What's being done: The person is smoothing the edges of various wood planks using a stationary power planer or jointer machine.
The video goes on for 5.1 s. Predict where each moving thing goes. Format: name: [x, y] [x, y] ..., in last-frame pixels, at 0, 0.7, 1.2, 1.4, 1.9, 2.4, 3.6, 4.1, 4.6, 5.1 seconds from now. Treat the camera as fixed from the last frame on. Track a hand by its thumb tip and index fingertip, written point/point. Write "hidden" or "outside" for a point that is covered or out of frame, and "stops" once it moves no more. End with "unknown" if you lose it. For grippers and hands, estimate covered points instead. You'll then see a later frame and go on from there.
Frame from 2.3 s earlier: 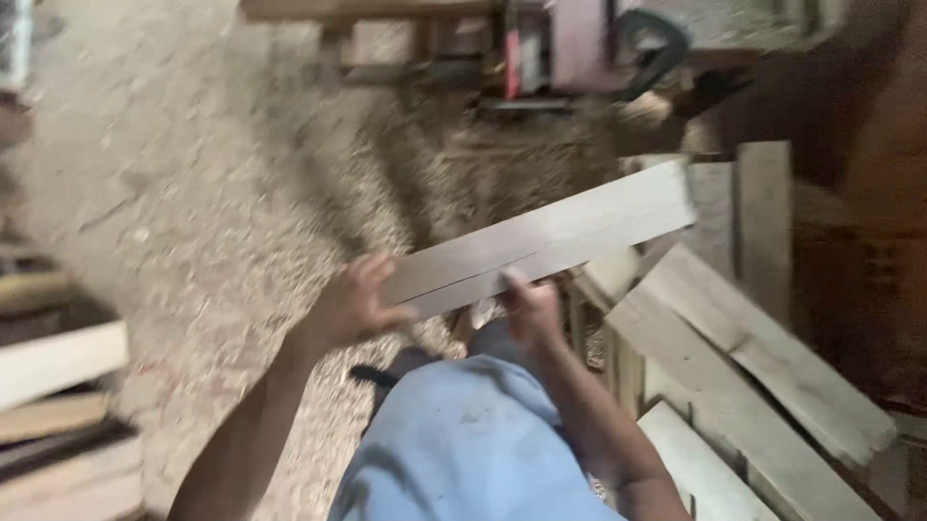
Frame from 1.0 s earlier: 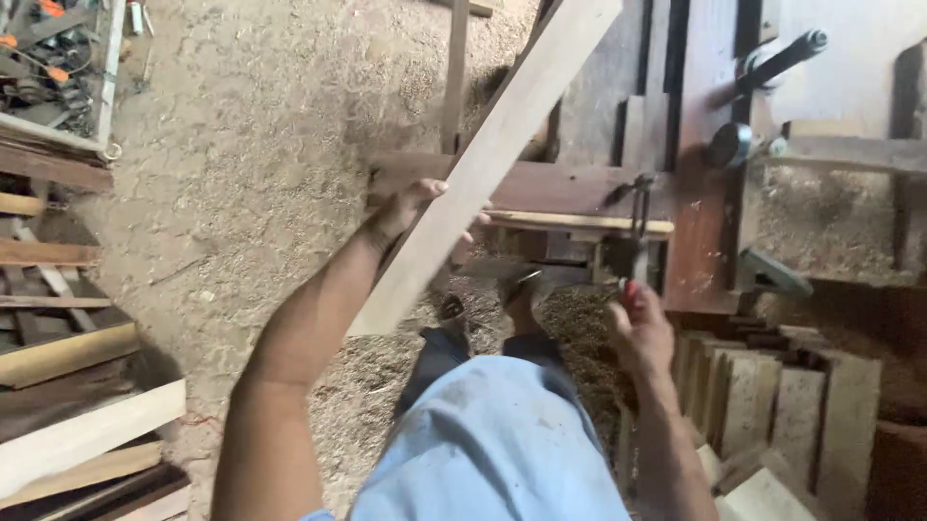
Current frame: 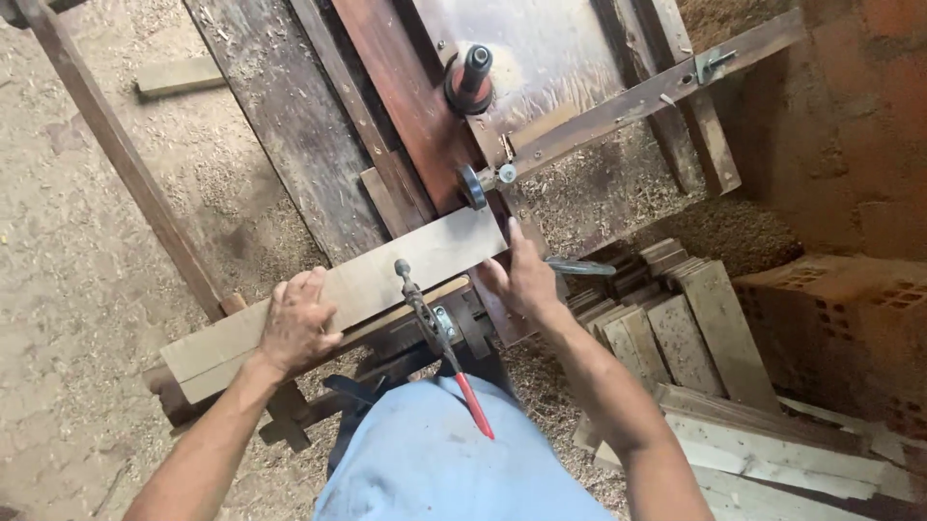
pale wood plank with a split end: [336, 301] [359, 299] [336, 307] [342, 305] [338, 311] [314, 219] [306, 188] stops
wooden sliding carriage: [326, 336] [326, 336] [326, 336] [326, 336] [281, 356] [254, 267] [242, 242] [237, 245] [240, 247] [245, 245]
red-handled toggle clamp: [442, 340] [435, 342] [407, 350] [407, 349] [368, 179] stops
left hand: [339, 338]/[327, 317] [355, 309]/[347, 306] [347, 294]/[345, 293] [353, 291]/[349, 282] [373, 351]/[355, 308] [346, 269]/[328, 235] [332, 242]/[315, 209] [330, 237]/[313, 205] stops
right hand: [488, 269]/[512, 229] [449, 395]/[454, 367] [425, 396]/[444, 368] [422, 393]/[443, 376] [398, 284]/[402, 243] [369, 198]/[377, 152] [356, 171]/[363, 127] [358, 165]/[366, 123] stops

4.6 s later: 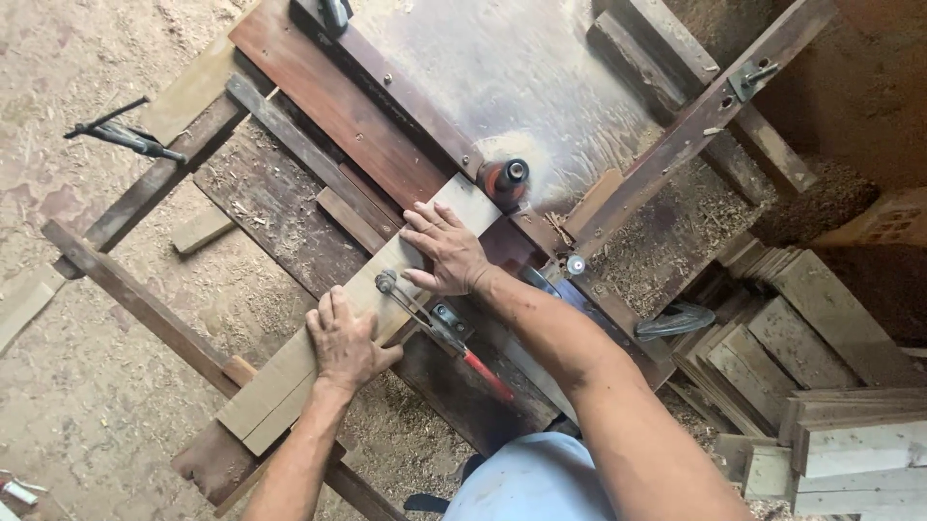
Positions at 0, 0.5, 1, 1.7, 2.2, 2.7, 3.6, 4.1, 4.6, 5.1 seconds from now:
pale wood plank with a split end: [361, 313] [362, 309] [351, 311] [337, 318] [388, 497] outside outside [772, 492] [710, 468] [650, 389]
wooden sliding carriage: [314, 376] [315, 370] [306, 368] [312, 366] [422, 431] [477, 486] stops
red-handled toggle clamp: [443, 333] [443, 333] [443, 333] [437, 343] [566, 421] [609, 475] stops
left hand: [401, 351]/[373, 328] [399, 344]/[372, 323] [393, 334]/[364, 311] [354, 322]/[324, 319] [380, 510]/[357, 484] outside outside outside outside [612, 404]/[577, 392]
right hand: [406, 274]/[404, 231] [403, 273]/[401, 229] [397, 274]/[398, 238] [456, 371]/[447, 344] [596, 488]/[589, 449] outside outside outside [772, 502]/[784, 519] [739, 426]/[734, 426]

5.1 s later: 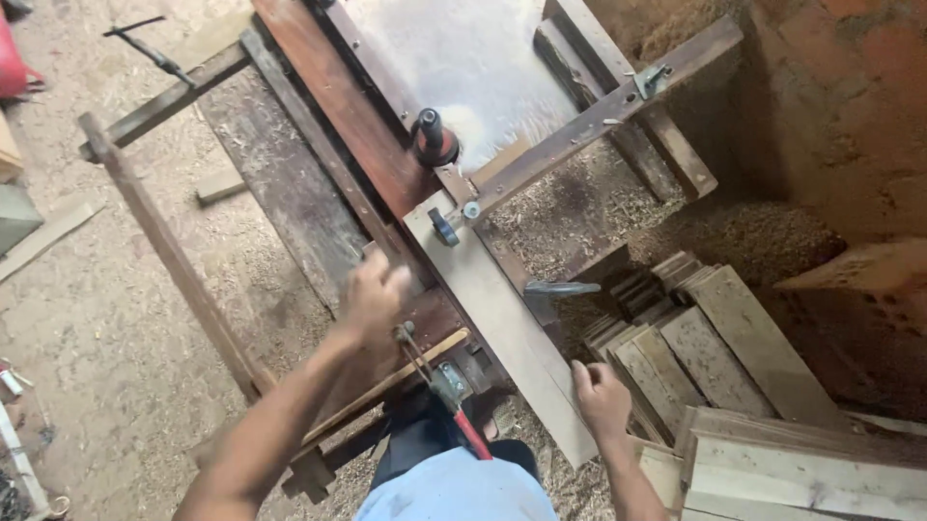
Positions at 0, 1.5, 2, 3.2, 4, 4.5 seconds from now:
pale wood plank with a split end: [504, 326] [487, 269] [470, 236] [438, 188] [418, 161] [413, 149]
left hand: [407, 275]/[386, 267] [418, 151]/[383, 158] [407, 125]/[371, 127] [419, 145]/[389, 146] [428, 165]/[393, 166] [440, 165]/[406, 165]
right hand: [578, 370]/[585, 380] [574, 372]/[562, 378] [557, 339]/[551, 344] [488, 299]/[481, 274] [461, 276]/[447, 254] [436, 272]/[431, 244]

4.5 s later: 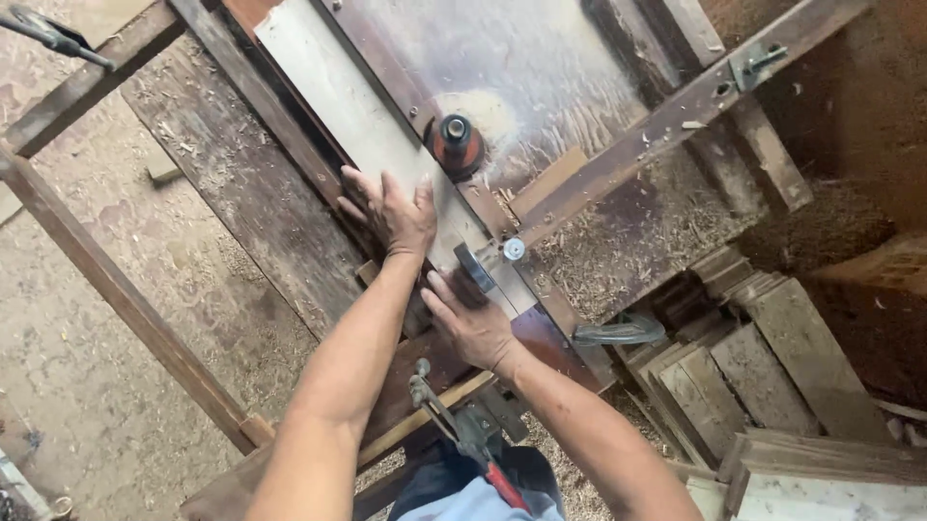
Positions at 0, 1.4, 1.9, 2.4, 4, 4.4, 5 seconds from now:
pale wood plank with a split end: [391, 159] [340, 100] [316, 46] [293, 9] hidden outside outside
left hand: [429, 174]/[384, 170] [404, 125]/[348, 117] [382, 94]/[326, 86] [362, 71]/[306, 62] unknown
right hand: [437, 322]/[428, 291] [382, 241]/[393, 202] [355, 220]/[369, 167] [336, 206]/[350, 148] outside outside outside

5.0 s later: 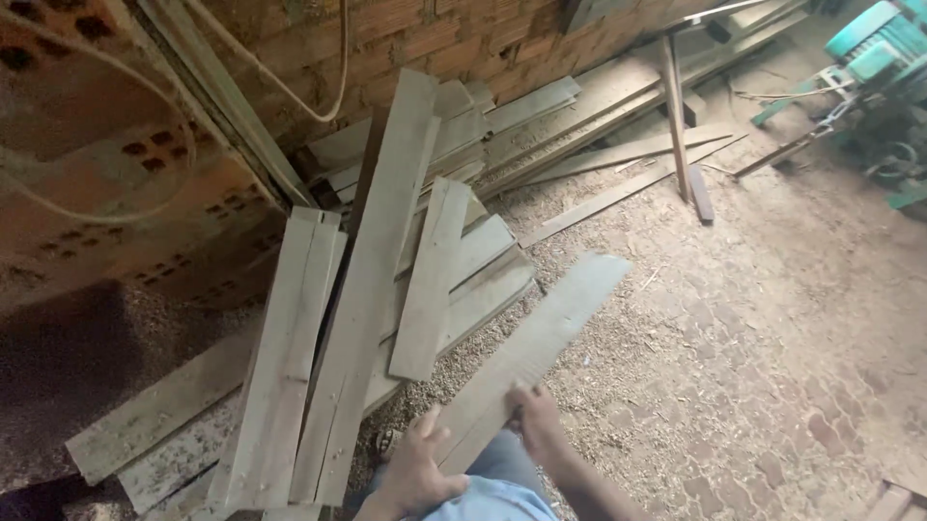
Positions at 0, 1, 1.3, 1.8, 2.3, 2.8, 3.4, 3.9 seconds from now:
pale wood plank with a split end: [524, 362] [562, 116] [565, 110] [565, 110] hidden hidden hidden hidden
short pale wood plank with a crack: [430, 278] [430, 278] [541, 236] [571, 256] outside outside outside outside
right hand: [515, 385]/[512, 384] [530, 157]/[523, 159] [585, 179]/[576, 175] [633, 314]/[627, 315] [440, 404]/[433, 408] outside outside outside

